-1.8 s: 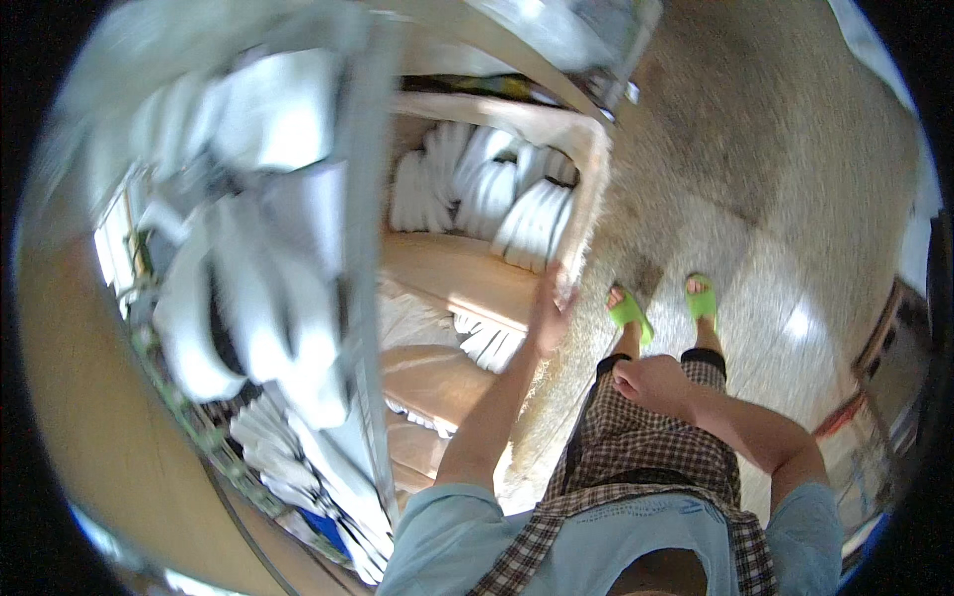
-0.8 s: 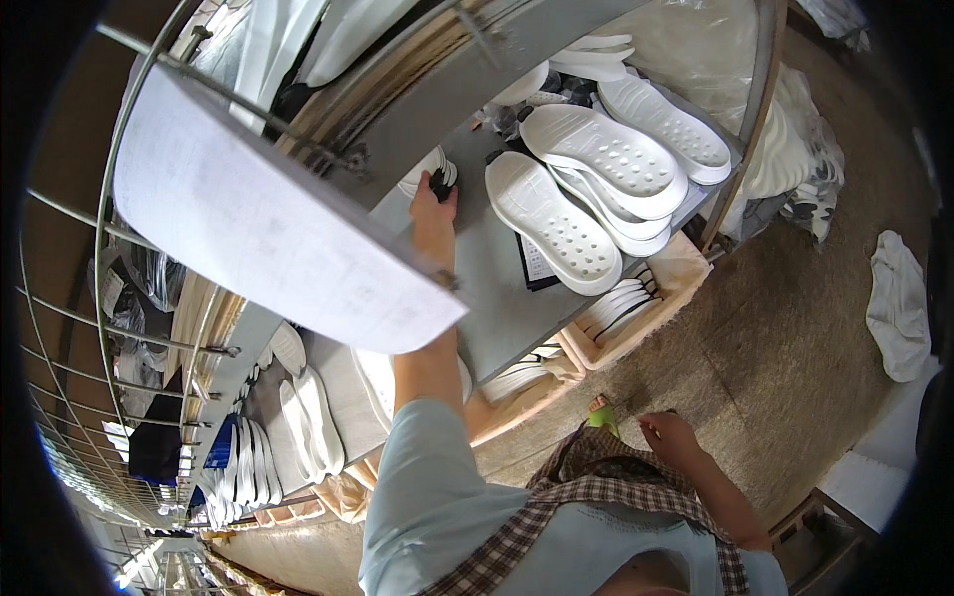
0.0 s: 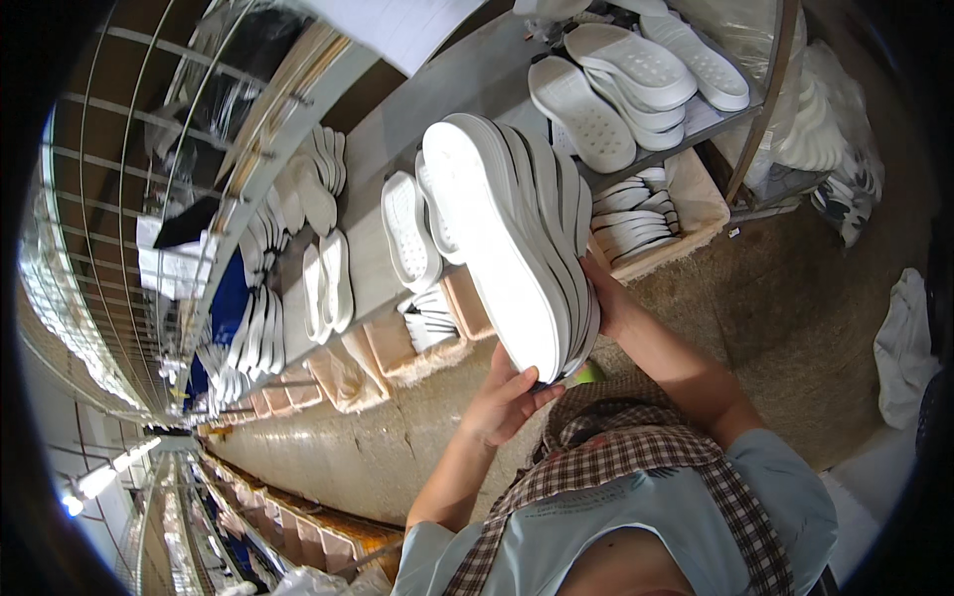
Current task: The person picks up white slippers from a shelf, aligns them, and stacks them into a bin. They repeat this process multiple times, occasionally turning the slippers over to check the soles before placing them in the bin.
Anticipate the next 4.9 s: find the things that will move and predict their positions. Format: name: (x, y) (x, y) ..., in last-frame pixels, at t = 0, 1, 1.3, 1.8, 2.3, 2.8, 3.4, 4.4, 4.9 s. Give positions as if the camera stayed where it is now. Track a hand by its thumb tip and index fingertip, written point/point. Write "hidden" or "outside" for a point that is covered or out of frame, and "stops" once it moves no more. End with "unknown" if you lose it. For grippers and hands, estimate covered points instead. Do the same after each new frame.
stack of white shoe soles with black treads: (510, 246) (414, 468) (441, 475) (454, 482) (454, 483) (417, 480) (402, 489) (388, 490) (387, 485)
left hand: (539, 365)/(524, 326) (398, 458)/(421, 447) (410, 461)/(434, 450) (422, 463)/(444, 451) (425, 466)/(445, 452) (418, 467)/(438, 454) (419, 474)/(436, 460) (386, 478)/(388, 458) (381, 491)/(384, 469)
right hand: (574, 254)/(551, 244) (425, 451)/(448, 430) (454, 453)/(469, 456) (471, 460)/(478, 470) (471, 463)/(476, 473) (409, 488)/(427, 444) (398, 499)/(404, 456) (410, 522)/(400, 466) (425, 513)/(396, 451)

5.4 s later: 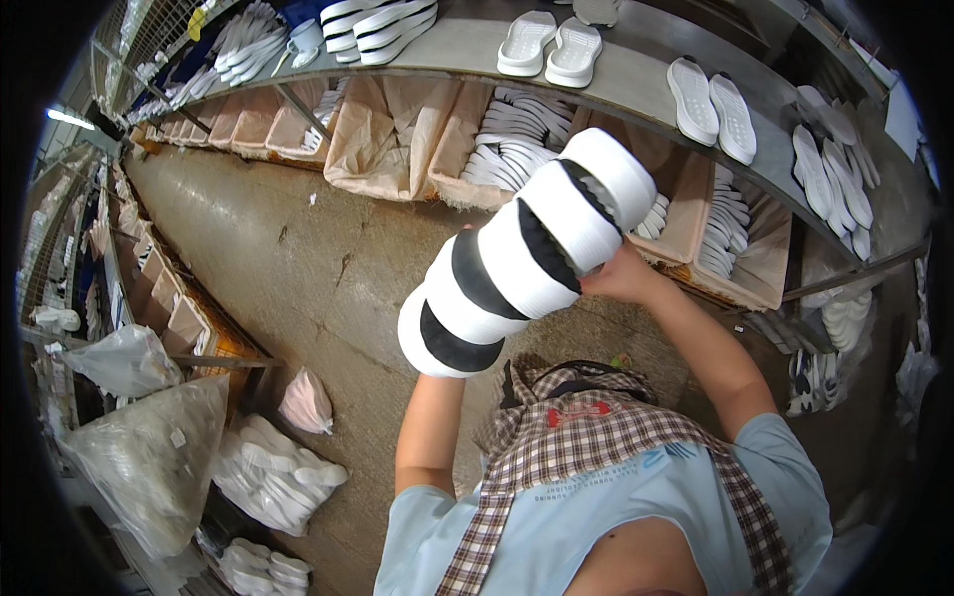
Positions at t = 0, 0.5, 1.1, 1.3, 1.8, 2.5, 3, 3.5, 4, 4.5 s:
stack of white shoe soles with black treads: (522, 253) (536, 276) (527, 271) (528, 272) (530, 279) (506, 291) (486, 303) (395, 344) (359, 378) (349, 404)
left hand: (468, 252)/(494, 237) (457, 294)/(490, 273) (444, 284)/(477, 265) (450, 279)/(482, 261) (461, 291)/(481, 265) (464, 312)/(479, 278) (455, 306)/(469, 279) (428, 324)/(448, 295) (380, 357)/(397, 325) (347, 392)/(359, 348)
right hand: (564, 292)/(572, 208) (599, 226)/(578, 195) (620, 240)/(594, 219) (632, 238)/(592, 218) (623, 282)/(578, 224) (604, 321)/(570, 264) (583, 336)/(549, 273) (466, 351)/(433, 272) (400, 392)/(362, 320) (440, 248)/(399, 275)

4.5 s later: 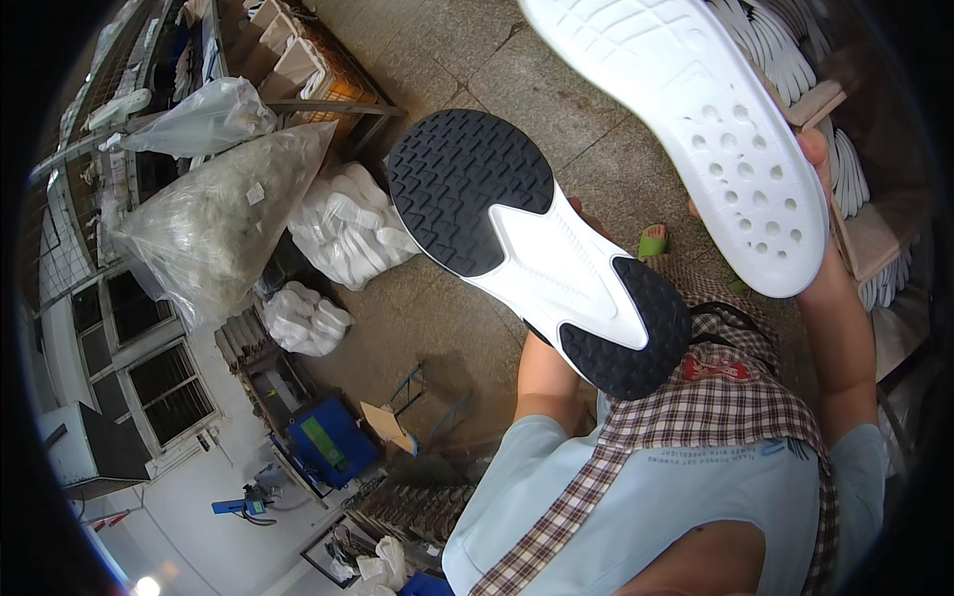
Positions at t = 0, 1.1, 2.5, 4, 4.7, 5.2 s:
stack of white shoe soles with black treads: (537, 256) (527, 234) (579, 223) (706, 197) (720, 204) (722, 212)
left hand: (530, 226)/(566, 168) (496, 231)/(557, 145) (575, 171)/(639, 133) (635, 180)/(653, 197) (701, 165)/(702, 156) (702, 174)/(701, 147)
right hand: (787, 145)/(705, 125) (788, 176)/(714, 149) (810, 237)/(754, 190) (804, 244)/(751, 186) (761, 291)/(793, 188) (761, 303)/(799, 189)

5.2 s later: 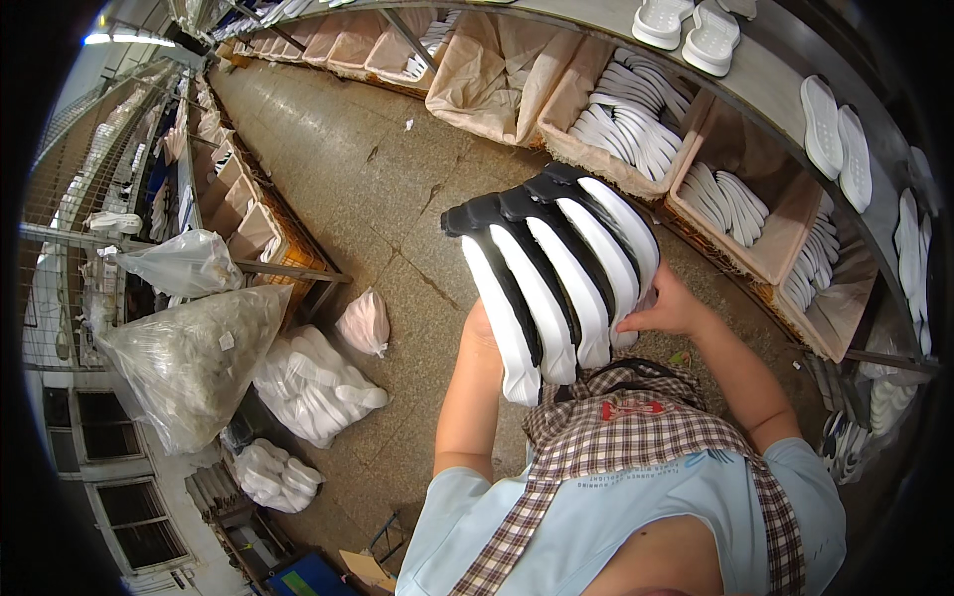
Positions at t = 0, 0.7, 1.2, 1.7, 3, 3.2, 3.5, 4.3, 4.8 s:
stack of white shoe soles with black treads: (555, 280) (629, 241) (673, 223) (695, 241) (724, 423) (746, 371) (802, 261) (787, 275) (792, 276)
left hand: (519, 259)/(531, 244) (562, 214)/(525, 132) (618, 172)/(614, 146) (676, 189)/(676, 164) (802, 391)/(783, 365) (804, 359)/(788, 339) (824, 276)/(824, 252) (794, 290)/(808, 271) (800, 302)/(803, 294)
right hand: (615, 331)/(623, 236) (655, 252)/(612, 255) (695, 290)/(645, 282) (681, 297)/(637, 284) (819, 422)/(807, 399) (801, 412)/(787, 396) (730, 437)/(718, 433) (679, 408)/(672, 405) (708, 413)/(701, 413)

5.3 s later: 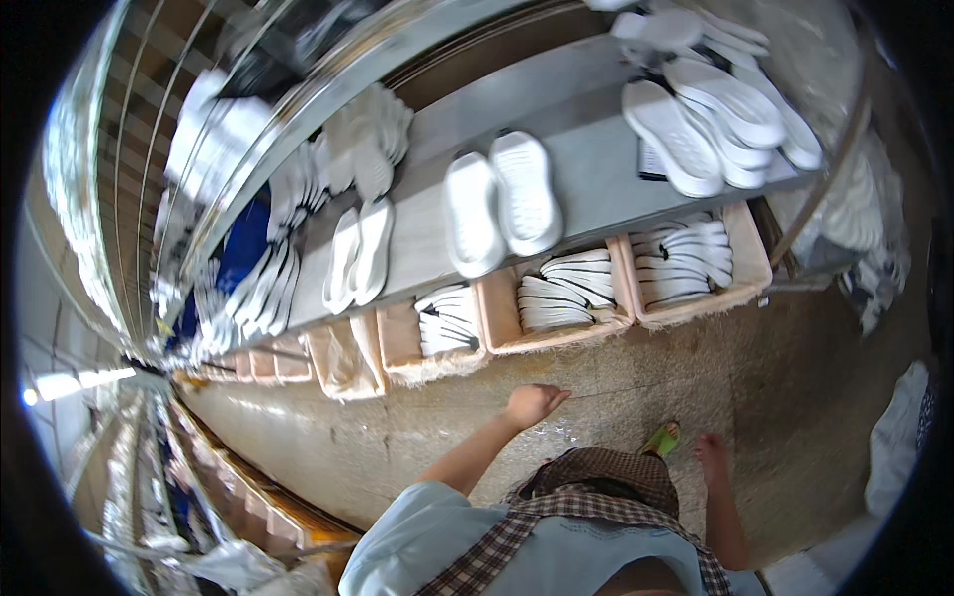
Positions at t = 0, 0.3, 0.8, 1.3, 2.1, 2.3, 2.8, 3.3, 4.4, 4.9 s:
stack of white shoe soles with navy treads: (337, 155) (337, 155) (337, 155) (337, 155) (354, 135) (343, 142) (275, 282) (271, 291) (282, 282) (237, 359)
left hand: (573, 406)/(561, 410) (464, 454)/(459, 442) (417, 506)/(407, 492) (396, 459)/(389, 447) (409, 468)/(402, 461) (393, 464)/(388, 454) (316, 424)/(308, 403) (283, 319)/(284, 314) (272, 281)/(282, 268) (245, 356)/(249, 341)
right hand: (707, 446)/(706, 446) (568, 400)/(565, 395) (427, 313)/(430, 297) (370, 179)/(381, 171) (357, 136)/(371, 131) (344, 151)/(358, 148) (292, 304)/(305, 290) (283, 305)/(295, 292) (305, 284)/(315, 273) (273, 371)/(271, 335)

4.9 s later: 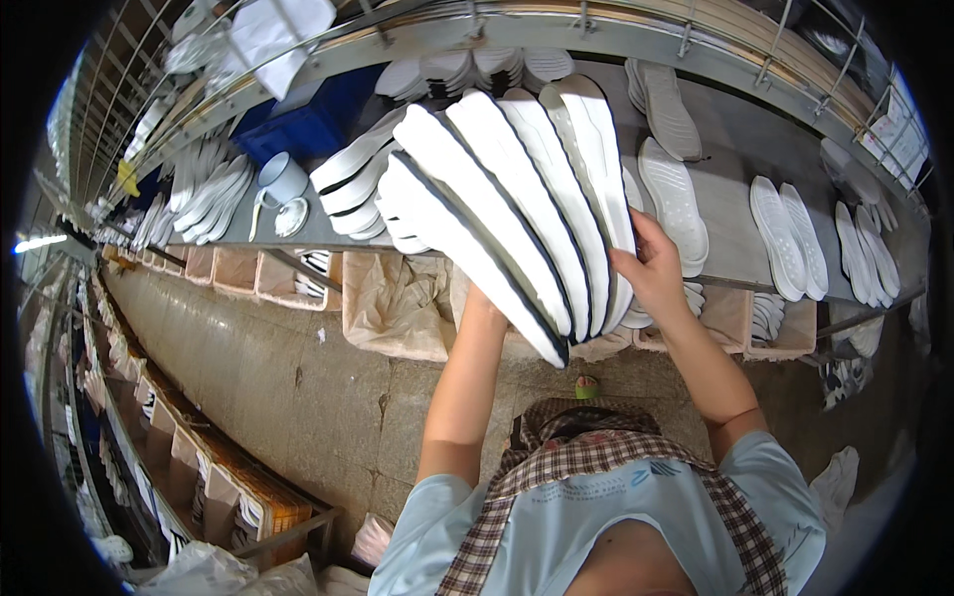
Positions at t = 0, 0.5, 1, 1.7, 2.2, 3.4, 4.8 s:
stack of white shoe soles with navy treads: (519, 212) (398, 358) (386, 418) (411, 457) (399, 461) (365, 438) (426, 453)
left hand: (491, 216)/(521, 198) (378, 351)/(406, 322) (341, 402)/(373, 370) (368, 428)/(403, 408) (348, 439)/(381, 412) (304, 434)/(327, 408) (378, 412)/(404, 402)
right hand: (609, 253)/(616, 204) (503, 375)/(515, 282) (435, 383)/(425, 359) (440, 408)/(424, 433) (437, 407)/(413, 429) (460, 408)/(426, 411) (473, 415)/(440, 443)

